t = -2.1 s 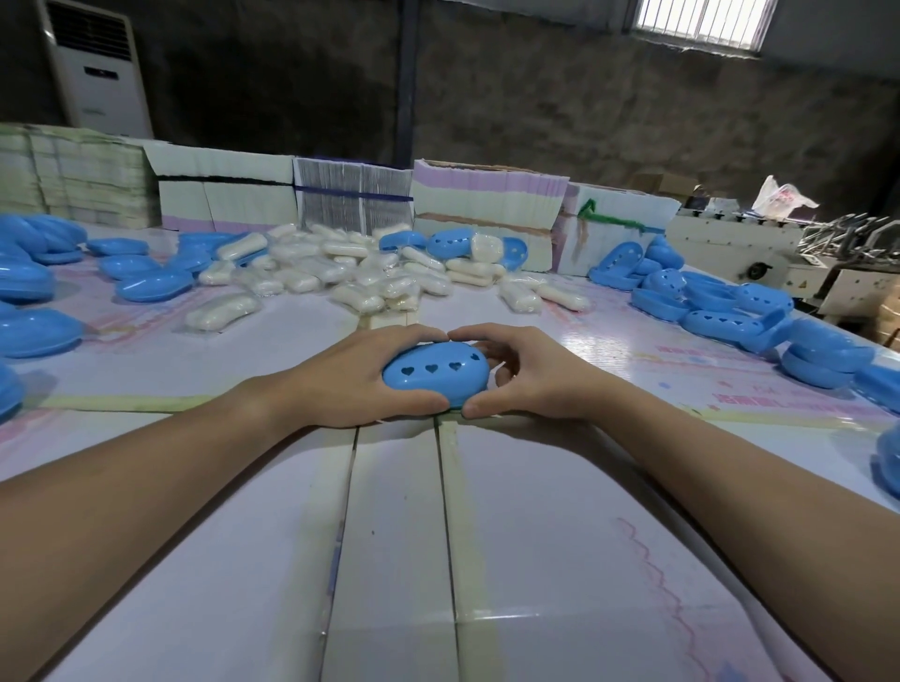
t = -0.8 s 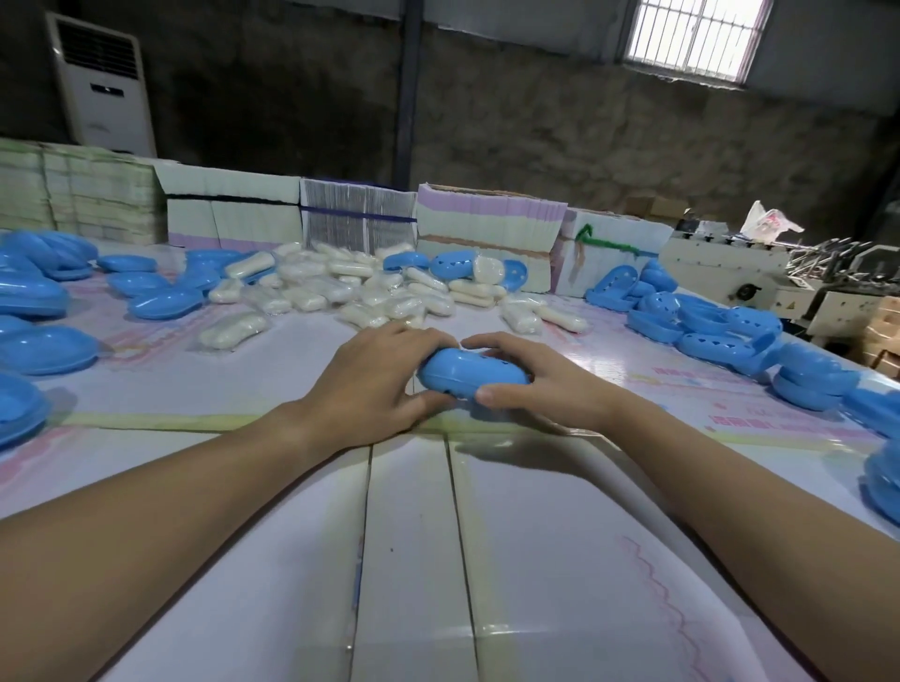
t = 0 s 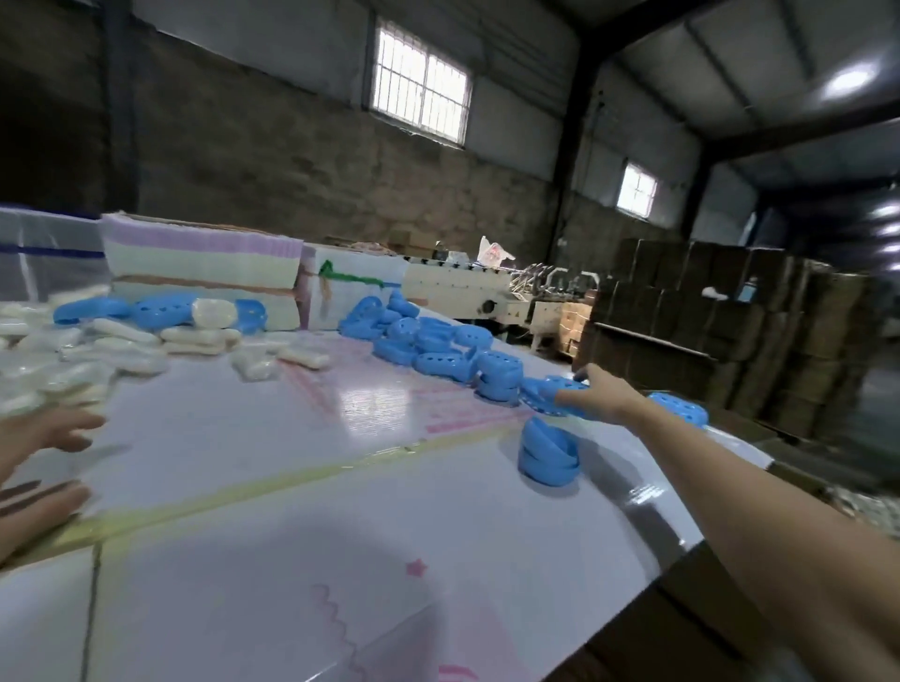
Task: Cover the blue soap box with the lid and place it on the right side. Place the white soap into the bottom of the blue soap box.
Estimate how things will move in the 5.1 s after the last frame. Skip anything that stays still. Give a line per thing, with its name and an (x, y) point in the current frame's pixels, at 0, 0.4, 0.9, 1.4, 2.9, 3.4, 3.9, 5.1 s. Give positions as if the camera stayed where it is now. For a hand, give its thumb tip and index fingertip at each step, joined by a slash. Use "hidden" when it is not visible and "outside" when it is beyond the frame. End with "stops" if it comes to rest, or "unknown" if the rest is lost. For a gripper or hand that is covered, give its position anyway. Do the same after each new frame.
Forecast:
blue slotted soap box base: hidden hidden hidden hidden hidden (102, 457) (94, 484) (98, 494)
wrapped white soap bar: outside outside outside outside outside outside hidden (70, 479)

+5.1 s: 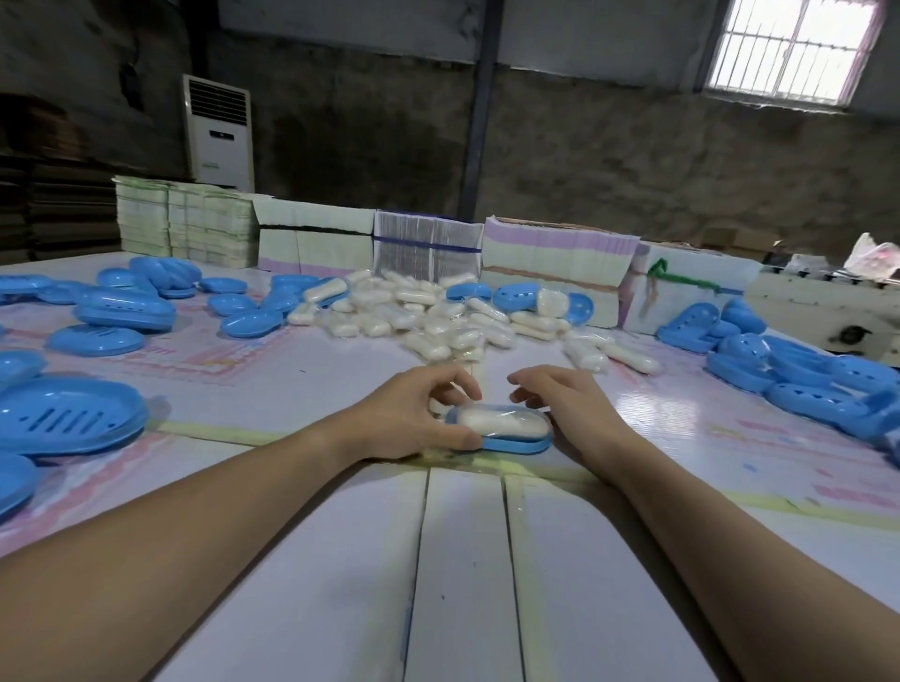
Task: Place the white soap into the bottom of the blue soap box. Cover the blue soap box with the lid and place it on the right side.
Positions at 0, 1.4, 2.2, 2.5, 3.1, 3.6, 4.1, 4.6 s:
blue slotted soap box base: (499, 439) (496, 440) (498, 443) (495, 441) (528, 446) (538, 455) (521, 454) (555, 453)
wrapped white soap bar: (501, 422) (497, 422) (500, 426) (496, 426) (537, 431) (550, 439) (532, 438) (567, 438)
blue lid with heart cutouts: outside outside outside outside outside outside outside (579, 353)
left hand: (485, 440)/(482, 402) (458, 419)/(460, 399) (471, 422)/(470, 421) (464, 413)/(469, 414) (493, 424)/(505, 419) (493, 441)/(496, 410) (464, 460)/(482, 420) (510, 456)/(530, 431)
right hand: (519, 374)/(504, 383) (539, 431)/(525, 413) (539, 430)/(525, 412) (532, 430)/(528, 415) (675, 401)/(677, 380) (844, 438)/(851, 413) (853, 429)/(846, 408) (626, 346)/(615, 309)

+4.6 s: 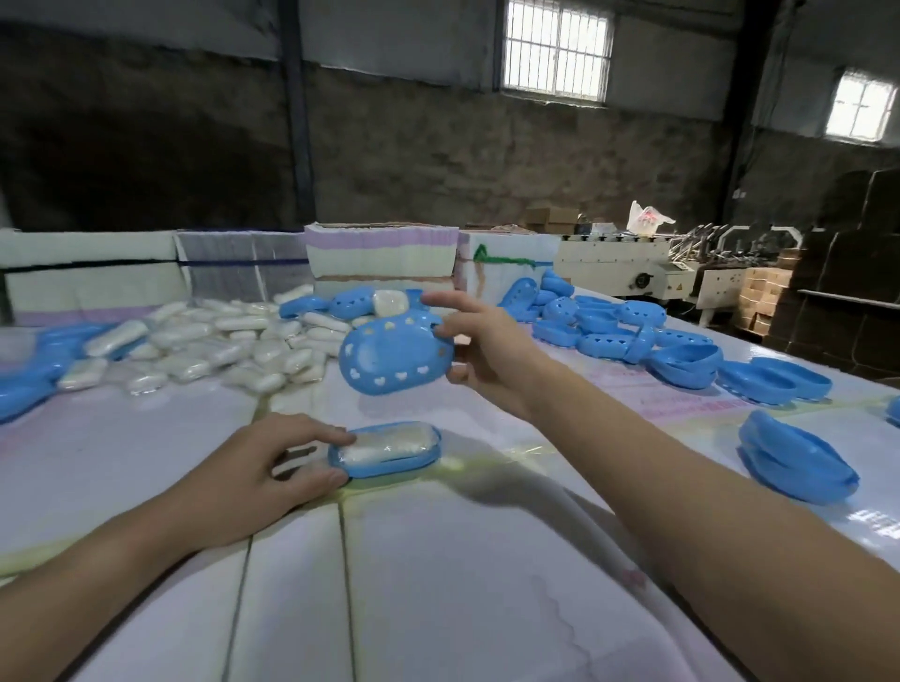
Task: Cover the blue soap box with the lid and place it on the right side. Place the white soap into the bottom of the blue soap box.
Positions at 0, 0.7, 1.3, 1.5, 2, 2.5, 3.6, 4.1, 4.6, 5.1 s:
blue slotted soap box base: (387, 460) (373, 464) (377, 466) (376, 467) (554, 347) hidden outside hidden hidden hidden
wrapped white soap bar: (387, 444) (351, 459) hidden hidden hidden hidden hidden hidden hidden hidden
blue lid with heart cutouts: (397, 353) (361, 436) (358, 451) (356, 452) (551, 332) hidden outside hidden hidden hidden
left hand: (340, 479)/(359, 445) (340, 467)/(332, 411) (335, 476)/(352, 412) (338, 473)/(350, 410) (320, 463)/(332, 413) unknown
right hand: (435, 337)/(417, 304) (386, 444)/(365, 400) (389, 476)/(355, 414) (367, 470)/(349, 410) (541, 355)/(554, 315) unknown

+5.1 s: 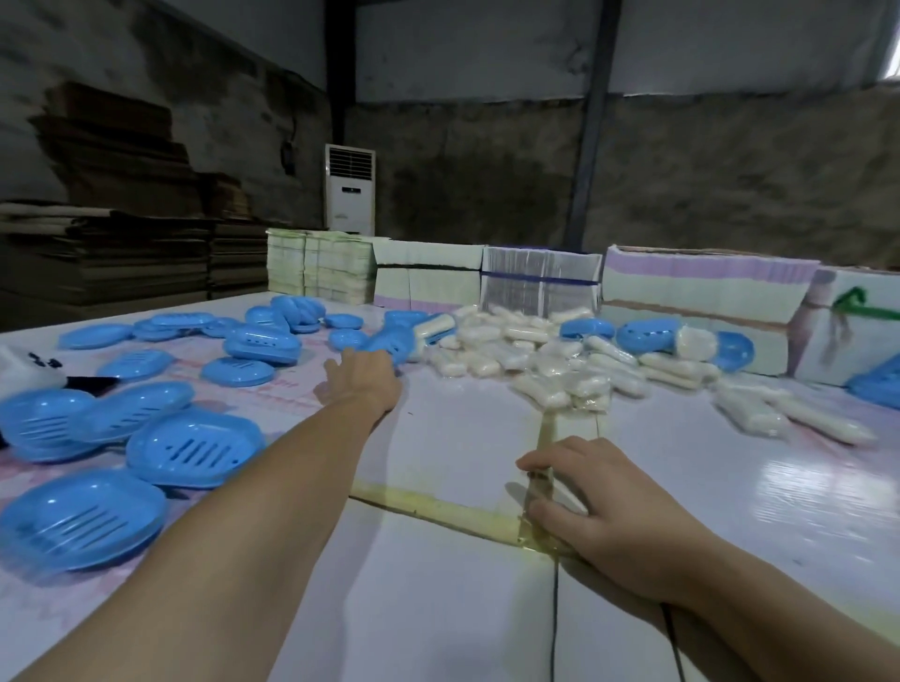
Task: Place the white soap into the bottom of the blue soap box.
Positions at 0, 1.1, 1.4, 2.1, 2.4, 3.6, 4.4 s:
blue slotted soap box base: (374, 357) (646, 503) (662, 512) (677, 503) (677, 503) (679, 521) (679, 523)
wrapped white soap bar: (541, 391) hidden hidden (643, 393) (670, 437) (679, 499) (672, 499)
left hand: (387, 375)/(378, 373) (594, 418)/(591, 405) (602, 401)/(605, 369) (641, 380)/(635, 362) (665, 424)/(661, 405) (644, 493)/(634, 473) (639, 518)/(644, 471)
right hand: (525, 492)/(507, 459) (651, 475)/(623, 465) (668, 483)/(625, 473) (712, 453)/(674, 429) (720, 414)/(697, 404) (723, 530)/(711, 461) (735, 503)/(729, 444)

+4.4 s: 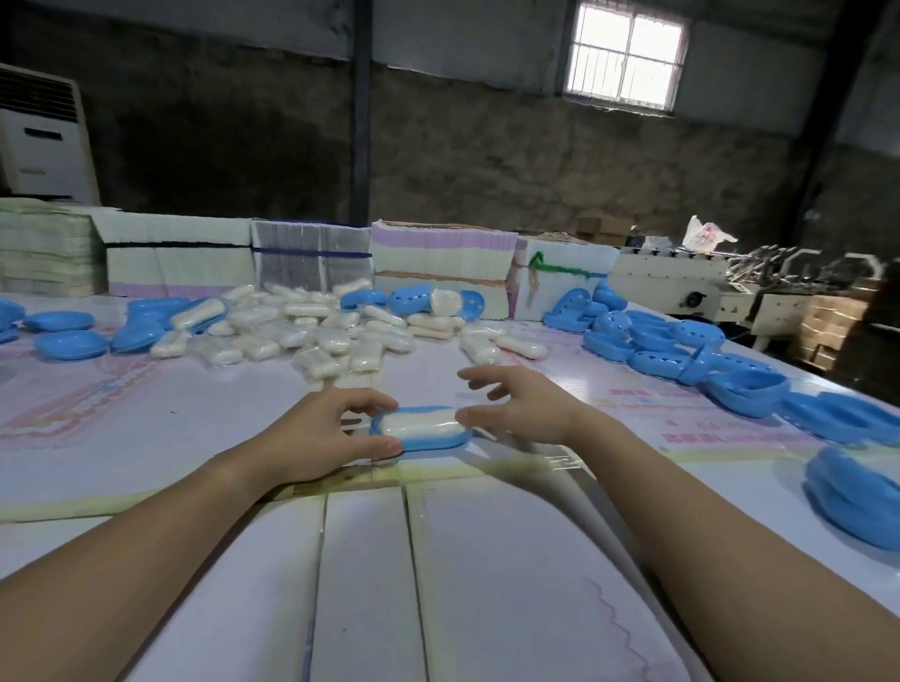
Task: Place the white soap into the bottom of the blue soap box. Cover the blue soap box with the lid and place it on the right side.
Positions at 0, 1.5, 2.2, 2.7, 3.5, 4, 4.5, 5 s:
blue lid with heart cutouts: (855, 485) hidden (751, 423) (628, 380) (448, 408) (438, 411) (432, 416) (431, 418)
blue lid with heart cutouts: (854, 518) outside outside stops
right hand: (455, 414)/(455, 375) (872, 479)/(873, 474) (790, 422)/(785, 396) (603, 391)/(601, 391) (449, 371)/(445, 392) (435, 445)/(431, 370) (431, 432)/(423, 389) (435, 433)/(422, 390)

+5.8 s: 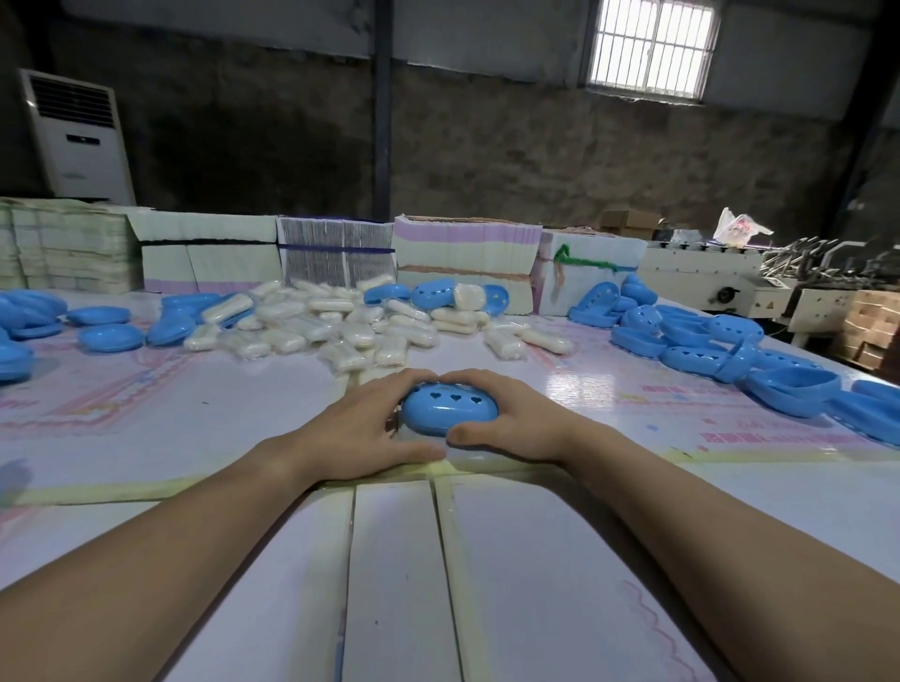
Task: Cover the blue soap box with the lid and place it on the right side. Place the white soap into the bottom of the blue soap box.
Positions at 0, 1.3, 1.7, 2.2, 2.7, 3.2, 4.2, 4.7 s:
blue slotted soap box base: (449, 426) hidden hidden outside outside hidden hidden hidden
blue lid with heart cutouts: (449, 408) hidden hidden outside outside hidden hidden hidden

